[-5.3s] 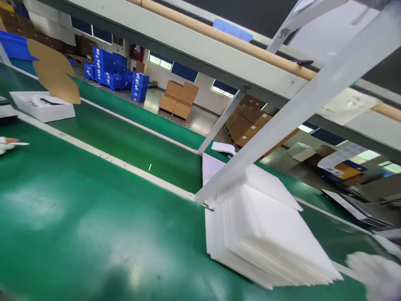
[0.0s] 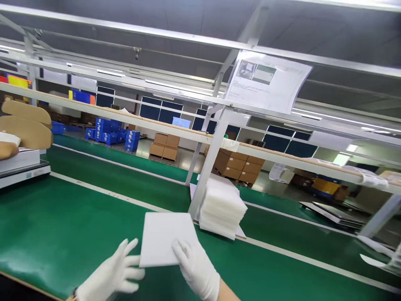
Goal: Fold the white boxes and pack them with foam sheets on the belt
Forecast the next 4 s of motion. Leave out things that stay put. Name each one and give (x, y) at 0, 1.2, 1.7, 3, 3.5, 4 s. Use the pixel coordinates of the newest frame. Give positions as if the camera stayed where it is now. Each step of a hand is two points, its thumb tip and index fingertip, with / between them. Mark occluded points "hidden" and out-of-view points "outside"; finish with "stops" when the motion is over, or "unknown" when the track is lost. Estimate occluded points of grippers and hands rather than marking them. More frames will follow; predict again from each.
white foam sheet: (168, 238) (184, 265) (179, 259) (179, 259) (179, 259) (164, 250)
black marker pen: hidden (201, 153) (207, 262) hidden hidden (175, 292)
white cardboard box with folding lid: (20, 157) (20, 157) (20, 157) (20, 157) (20, 157) (139, 221)
left hand: (131, 246)/(138, 247) (170, 253)/(173, 248) (191, 267)/(187, 277) (187, 129)/(184, 120) (69, 196)/(60, 194) (118, 228)/(119, 232)
right hand: (184, 260)/(174, 248) (200, 155)/(198, 155) (203, 244)/(201, 261) unknown

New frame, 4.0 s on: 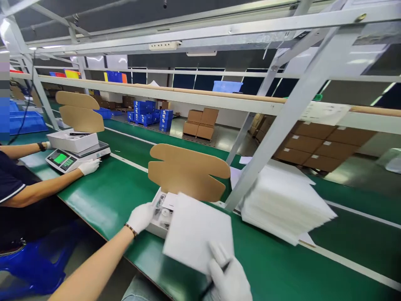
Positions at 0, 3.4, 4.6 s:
black marker pen: (212, 283) outside outside
white cardboard box with folding lid: (170, 214) (224, 253) (241, 261)
left hand: (153, 205)/(155, 207) (202, 250)/(196, 229) (216, 223)/(208, 203)
right hand: (212, 262)/(204, 254) (238, 290)/(245, 293) (289, 295)/(278, 284)

